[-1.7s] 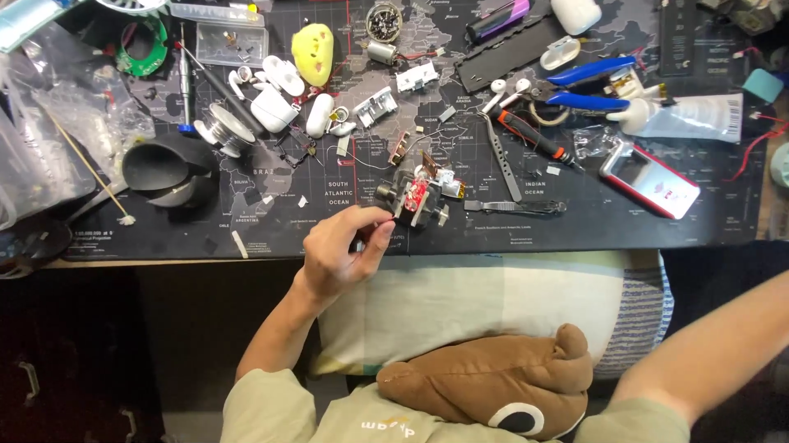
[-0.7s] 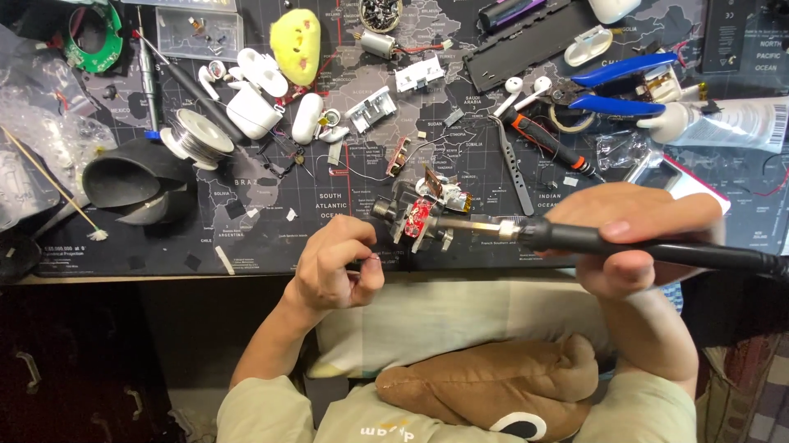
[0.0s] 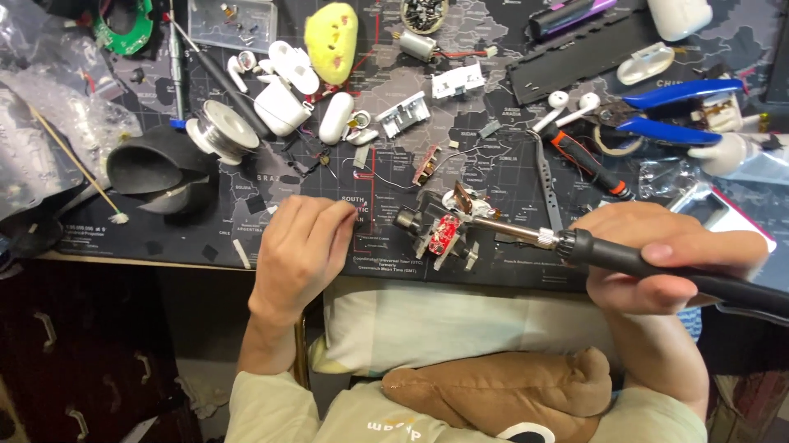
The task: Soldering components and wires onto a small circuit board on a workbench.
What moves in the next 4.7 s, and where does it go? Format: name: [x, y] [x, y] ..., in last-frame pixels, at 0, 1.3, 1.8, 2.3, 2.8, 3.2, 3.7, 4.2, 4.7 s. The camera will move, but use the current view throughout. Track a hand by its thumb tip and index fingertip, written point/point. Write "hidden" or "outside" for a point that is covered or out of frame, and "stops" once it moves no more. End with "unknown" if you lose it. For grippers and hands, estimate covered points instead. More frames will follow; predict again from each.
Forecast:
black soldering iron: [635, 261] [662, 246] [649, 256] [662, 232] [657, 221] [666, 309] outside [623, 362] [482, 313]
thin strand of solder wire: [397, 186] hidden hidden hidden hidden hidden hidden hidden [342, 240]
narrow red circuit board strip: [427, 165] hidden hidden hidden hidden hidden hidden [330, 185] [335, 182]
left hand: [353, 211]/[348, 209] [468, 122]/[465, 140] [476, 122]/[498, 125] [459, 137]/[469, 140] [462, 151]/[464, 144] [398, 182]/[402, 172] [388, 242]/[393, 243] [391, 272]/[403, 270] [410, 297]/[407, 318]
right hand: [691, 300]/[663, 261] [716, 336]/[657, 241] [720, 352]/[674, 260] [675, 272]/[628, 243] [628, 272]/[625, 239] [661, 323]/[634, 262] outside [619, 373]/[596, 334] [436, 335]/[447, 321]

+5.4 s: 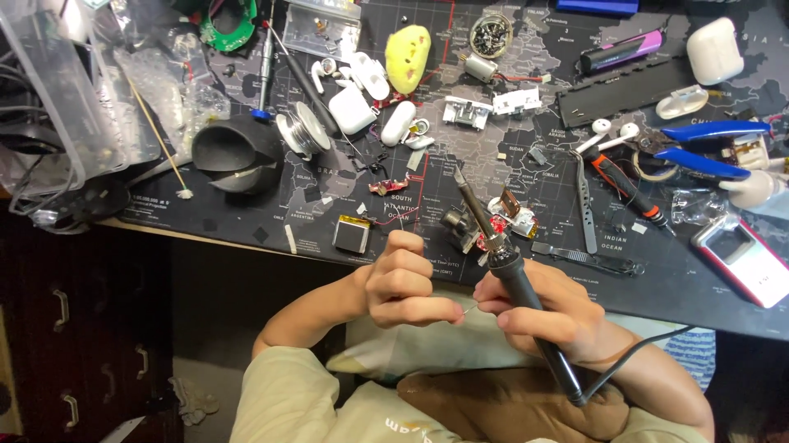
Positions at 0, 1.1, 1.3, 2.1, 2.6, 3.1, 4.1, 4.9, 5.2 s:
black soldering iron: [520, 290] [654, 298] [649, 292] [645, 299] [644, 301] [644, 301] [641, 302] stops
thin strand of solder wire: [470, 309] [474, 255] stops
left hand: [455, 315]/[459, 305] [465, 269]/[465, 262] stops
right hand: [497, 312]/[492, 318] [649, 293]/[637, 292] [646, 286]/[636, 279] [626, 306]/[641, 290] [622, 302]/[634, 288] [621, 299]/[634, 289] [620, 306]/[629, 291] stops

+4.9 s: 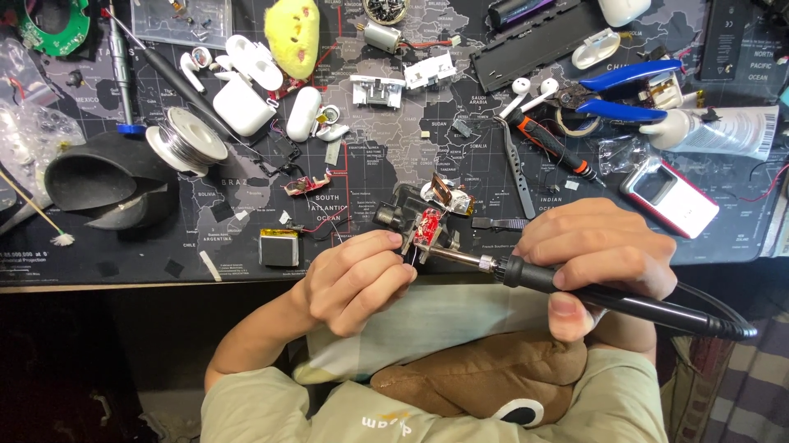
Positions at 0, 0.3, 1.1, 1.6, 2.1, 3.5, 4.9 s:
black soldering iron: [577, 287] [575, 288] [574, 290] [569, 294] [560, 307] [577, 270] [581, 288]
left hand: [404, 270]/[405, 263] [404, 271]/[406, 263] [404, 274]/[408, 261] [404, 284]/[402, 267] [403, 288]/[399, 269] [260, 277]/[237, 288] [400, 261]/[396, 244]
right hand: [560, 298]/[567, 277] [558, 299]/[564, 278] [558, 303]/[565, 280] [550, 312]/[559, 287] [545, 339]/[555, 302] [591, 304]/[605, 263] [583, 298]/[589, 287]

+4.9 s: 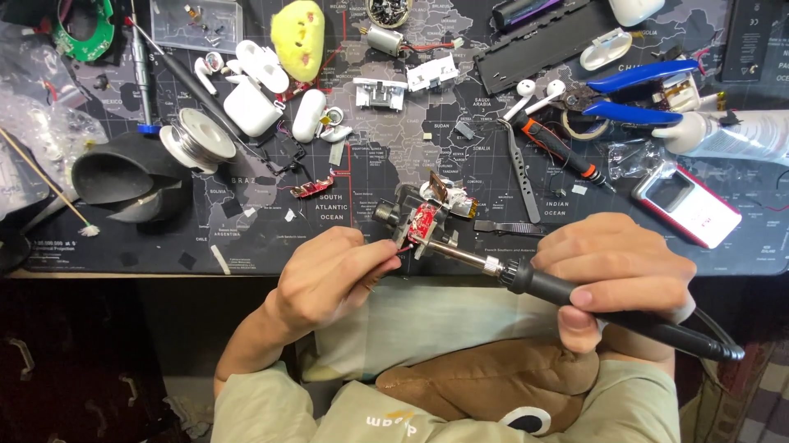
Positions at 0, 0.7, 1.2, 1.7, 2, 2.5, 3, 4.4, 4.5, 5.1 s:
right hand: [574, 307]/[582, 296] [562, 302]/[576, 292] [553, 298]/[570, 289] [554, 295]/[569, 288] [552, 294]/[565, 287] [552, 295]/[564, 287] [548, 298]/[562, 288] [545, 296]/[560, 289] [546, 298]/[561, 289] [576, 307]/[586, 294]

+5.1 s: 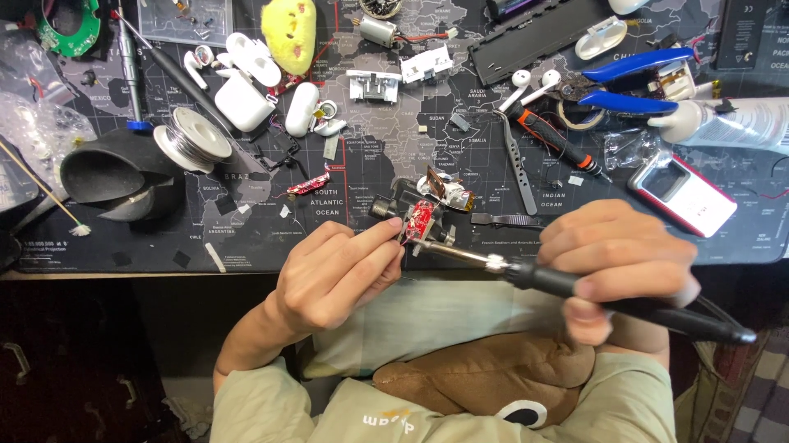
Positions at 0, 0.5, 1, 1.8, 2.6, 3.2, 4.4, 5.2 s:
black soldering iron: [577, 288] [608, 259] [608, 262] [610, 261] [607, 260] [618, 269] [610, 268] [613, 259]
left hand: [400, 253]/[393, 242] [400, 253]/[392, 242] [399, 255]/[392, 243] [391, 260]/[373, 246] [345, 365]/[338, 321] [414, 262]/[418, 261] [401, 247]/[393, 241] [402, 236]/[398, 233]
right hand: [576, 302]/[585, 288] [647, 289]/[664, 258] [641, 292]/[660, 258] [647, 296]/[661, 260] [644, 294]/[661, 260] [641, 281]/[659, 259] [634, 279]/[648, 269] [637, 273]/[650, 262]

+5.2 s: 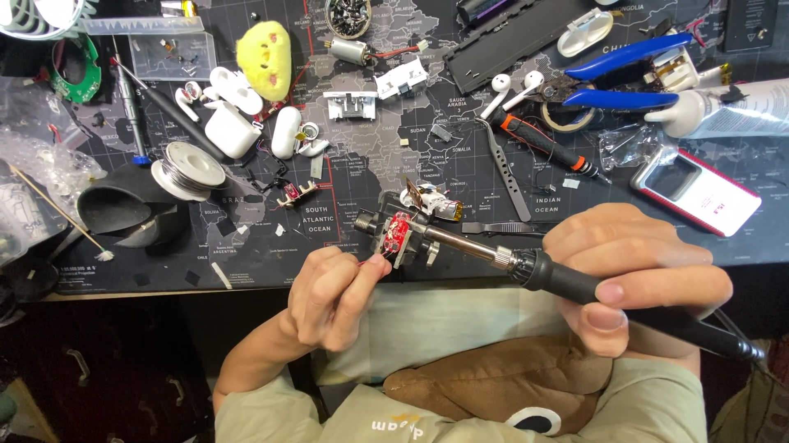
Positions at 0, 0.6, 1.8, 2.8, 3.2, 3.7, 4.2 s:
black soldering iron: [579, 285] [570, 298] [553, 298] [554, 304] [577, 303] stops
left hand: [380, 259]/[374, 256] [382, 257]/[374, 255] [384, 257]/[377, 254] [383, 258]/[375, 254] [383, 259]/[376, 256] [382, 259]/[375, 256] [386, 281]/[371, 263]
right hand: [600, 303]/[620, 288] [549, 298]/[549, 293] [529, 303]/[534, 295] [529, 306]/[533, 298] [583, 323]/[585, 305] [590, 320]/[600, 303] [601, 323]/[599, 302]

